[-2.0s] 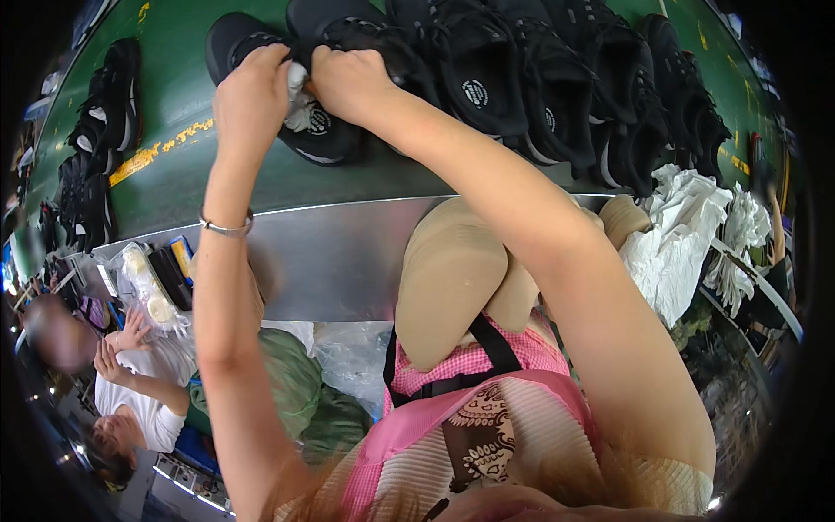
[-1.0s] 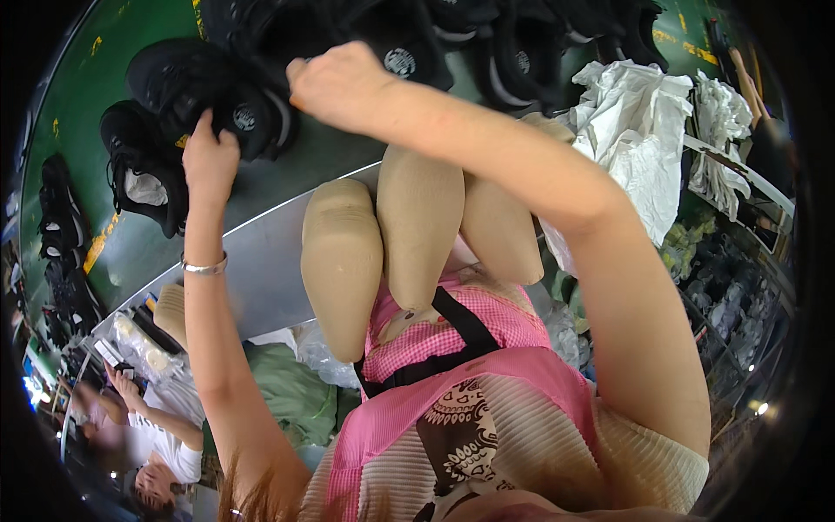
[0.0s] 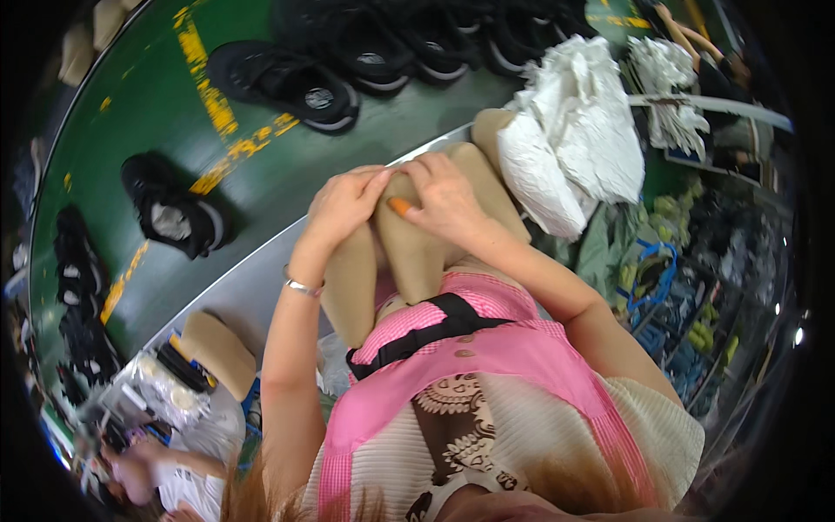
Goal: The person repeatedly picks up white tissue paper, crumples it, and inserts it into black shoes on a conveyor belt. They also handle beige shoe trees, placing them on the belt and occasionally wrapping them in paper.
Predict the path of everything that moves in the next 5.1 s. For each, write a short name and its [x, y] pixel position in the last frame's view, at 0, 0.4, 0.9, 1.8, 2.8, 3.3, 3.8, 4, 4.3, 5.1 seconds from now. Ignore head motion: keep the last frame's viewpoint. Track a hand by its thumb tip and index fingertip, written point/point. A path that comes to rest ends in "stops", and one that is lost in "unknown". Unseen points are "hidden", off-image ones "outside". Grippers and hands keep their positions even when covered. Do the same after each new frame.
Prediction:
white tissue paper: [587, 117] [587, 117] [587, 117] [621, 111] [512, 89] [549, 128] [515, 92] [514, 82] [506, 71] [509, 76]
left hand: [385, 174]/[388, 173] [385, 177]/[390, 169] [329, 188]/[366, 161] [600, 55]/[600, 48] [525, 29]/[519, 11] [580, 67]/[565, 38] [503, 39]/outside [476, 33]/outside [505, 42]/outside [665, 174]/[596, 81]
right hand: [401, 202]/[405, 169] [408, 217]/[415, 178] [564, 149]/[571, 122] [674, 83]/[649, 67] [594, 84]/[622, 38] [656, 106]/[612, 74] [639, 184]/[649, 119] [630, 164]/[668, 142] [623, 156]/[653, 141] [619, 124]/[589, 108]

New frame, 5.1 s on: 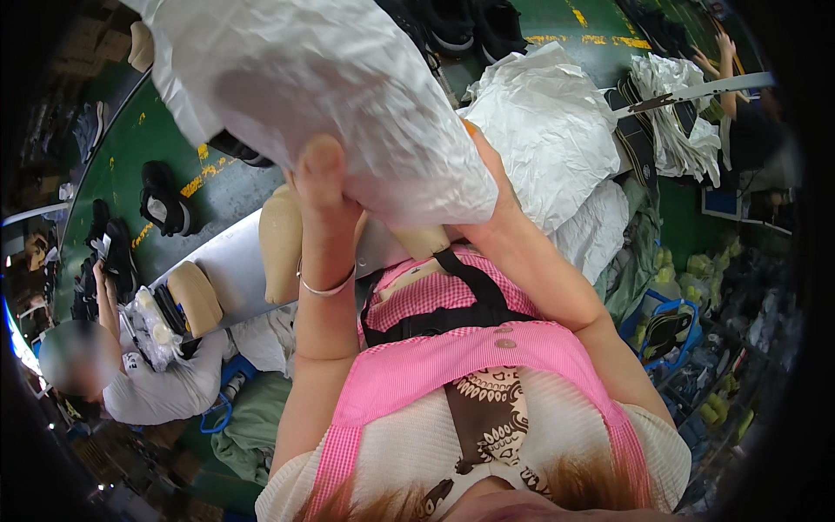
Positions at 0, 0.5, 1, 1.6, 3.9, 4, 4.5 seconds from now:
black sneaker: [241, 147] [241, 147] [241, 147] [241, 147] [213, 158] [211, 155] [199, 169]
white tissue paper: [326, 98] [325, 104] [334, 124] [316, 181] [211, 152] [205, 154] [219, 175]
left hand: [305, 141]/[311, 80] [282, 152]/[308, 101] [302, 180]/[327, 122] [244, 148]/[263, 134] [207, 139]/[202, 135] [199, 142]/[197, 139] [200, 156]/[205, 166]
right hand: [451, 114]/[412, 106] [435, 118]/[421, 101] [415, 208]/[425, 115] [349, 202]/[363, 161] [215, 154]/[237, 119] [211, 161]/[228, 125] [227, 181]/[222, 134]

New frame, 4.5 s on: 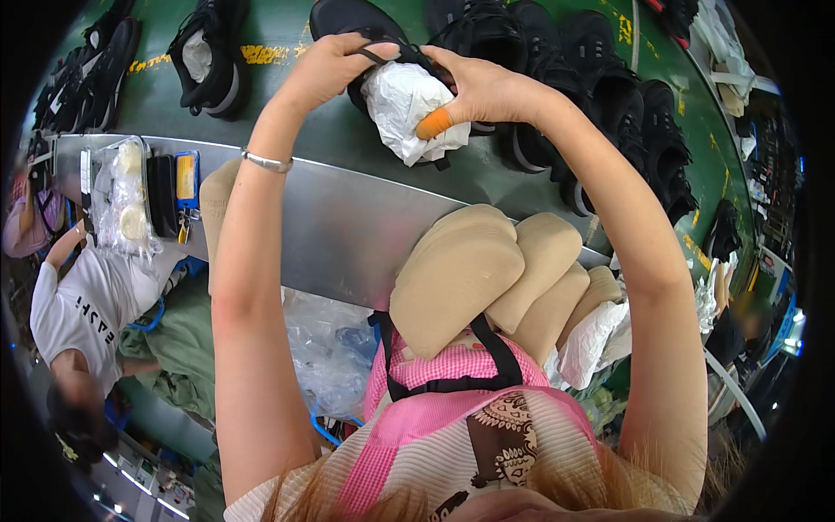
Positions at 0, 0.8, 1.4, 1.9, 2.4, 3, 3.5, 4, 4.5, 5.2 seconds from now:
black sneaker: [376, 65] [362, 66] [336, 58] [332, 23] [353, 27] stops
black sneaker: [476, 39] [476, 39] [476, 39] [476, 39] [442, 28] [578, 123] [560, 120] [553, 127] [568, 128] [568, 128]
black sneaker: [598, 72] [598, 72] [598, 72] [598, 72] [574, 54] [643, 133] hidden hidden hidden [634, 116]
white tissue paper: [411, 111] [370, 85] [333, 60] [318, 17] [345, 22] stops
beige shoe tree: [454, 283] [454, 283] [454, 283] [454, 283] [454, 283] [454, 283] [454, 283] [454, 283] [477, 281] [449, 272]
left hand: [392, 50]/[374, 60] [355, 95]/[325, 83] [346, 73]/[319, 83] [316, 24]/[277, 27] [476, 70]/[460, 53] [584, 150]/[578, 121] [555, 80]/[549, 87] [553, 72]/[545, 80] [521, 202]/[522, 207] [477, 196]/[480, 198]
right hand: [427, 137]/[433, 49] [391, 97]/[377, 28] [351, 59]/[373, 40] [417, 51]/[433, 39] [553, 127]/[567, 119] [654, 171]/[662, 157] [585, 103]/[587, 86] [587, 91]/[586, 85] [535, 226]/[550, 202] [488, 240]/[494, 210]

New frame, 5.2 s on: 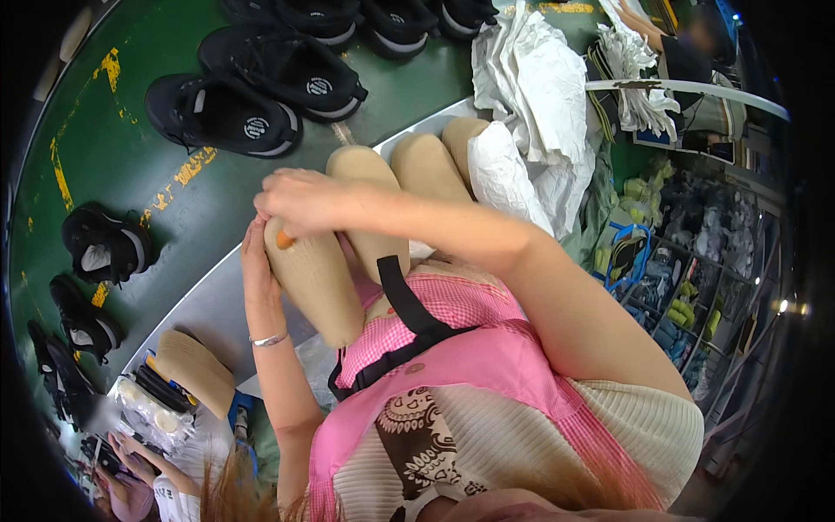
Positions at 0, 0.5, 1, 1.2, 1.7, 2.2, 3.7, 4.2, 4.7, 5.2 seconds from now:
white tissue paper: [538, 91] [538, 91] [538, 91] [545, 95] [584, 110] [548, 94] [507, 92] [557, 134] [537, 130] [552, 118]
beige shoe tree: [316, 281] [329, 286] [389, 262] [423, 231] [477, 130] hidden hidden hidden hidden hidden
left hand: [263, 220]/[276, 211] [262, 263]/[259, 246] [363, 279]/[356, 247] [413, 244]/[414, 210] [452, 120]/[441, 98] [437, 50]/[434, 27] [423, 13]/outside [550, 81]/[511, 48] [469, 78]/[432, 34] [607, 142]/[554, 65]
right hand: [290, 244]/[270, 221] [271, 313]/[251, 298] [513, 59]/[491, 48] [518, 69]/[508, 65] [597, 82]/[591, 77] outside [548, 93]/[555, 30] [595, 77]/[538, 65] [602, 141]/[557, 106] [562, 150]/[553, 129]

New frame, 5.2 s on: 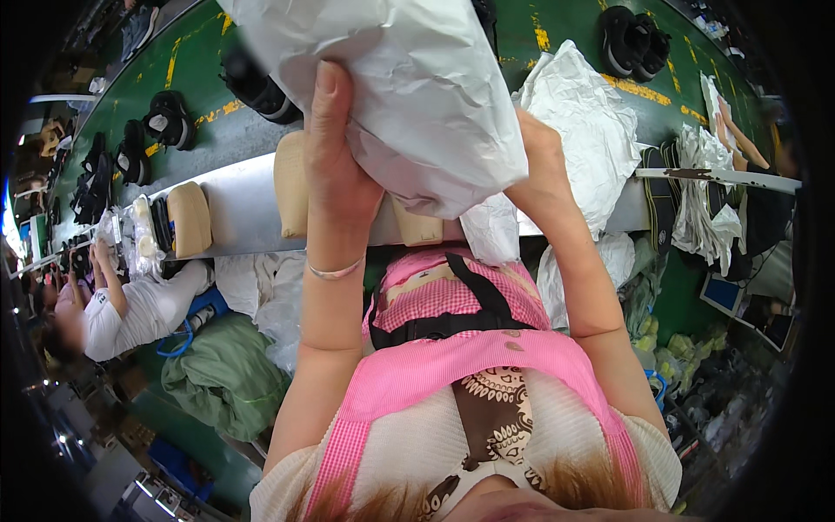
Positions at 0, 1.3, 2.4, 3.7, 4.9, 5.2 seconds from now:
black sneaker: [258, 85] [258, 85] [224, 73] [208, 94] stops
white tissue paper: [398, 91] [382, 122] [188, 95] [204, 103] [211, 99] [214, 96]
left hand: [313, 68]/[351, 30] [384, 103]/[327, 76] [236, 81]/[231, 82] [241, 118]/[221, 93] [212, 94]/[238, 89] [205, 97]/[230, 91]
right hand: [465, 155]/[464, 133] [453, 158]/[476, 107] [240, 90]/[254, 63] [248, 102]/[237, 71] [239, 118]/[241, 115] [236, 118]/[241, 113]

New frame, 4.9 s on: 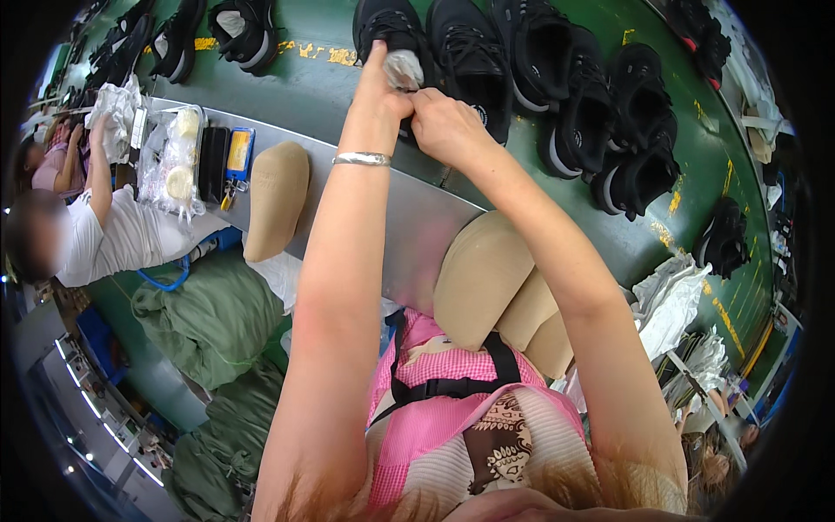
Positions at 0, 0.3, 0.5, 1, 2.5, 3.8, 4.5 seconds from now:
black sneaker: [393, 55] [395, 49] [393, 46] [382, 47] [425, 49] [467, 81] [467, 81]
black sneaker: [535, 52] [535, 52] [535, 52] [523, 50] [565, 99] stops
white tissue paper: [403, 69] [396, 60] [391, 54] [384, 44] [419, 54] [443, 70] [443, 70]
beige shoe tree: [528, 311] [528, 311] [528, 311] [528, 311] [528, 311] [580, 341] [574, 355]
left hand: [375, 40]/[405, 52] [359, 33]/[388, 44] [349, 27]/[378, 34] [347, 24]/[374, 47] [397, 30]/[416, 52] [578, 256]/[555, 255] [579, 275]/[556, 268]
right hand: [415, 115]/[415, 108] [411, 112]/[417, 106] [413, 110]/[414, 104] [508, 77]/[519, 65] [445, 131]/[445, 109] [546, 279]/[566, 261] [547, 299]/[570, 290]

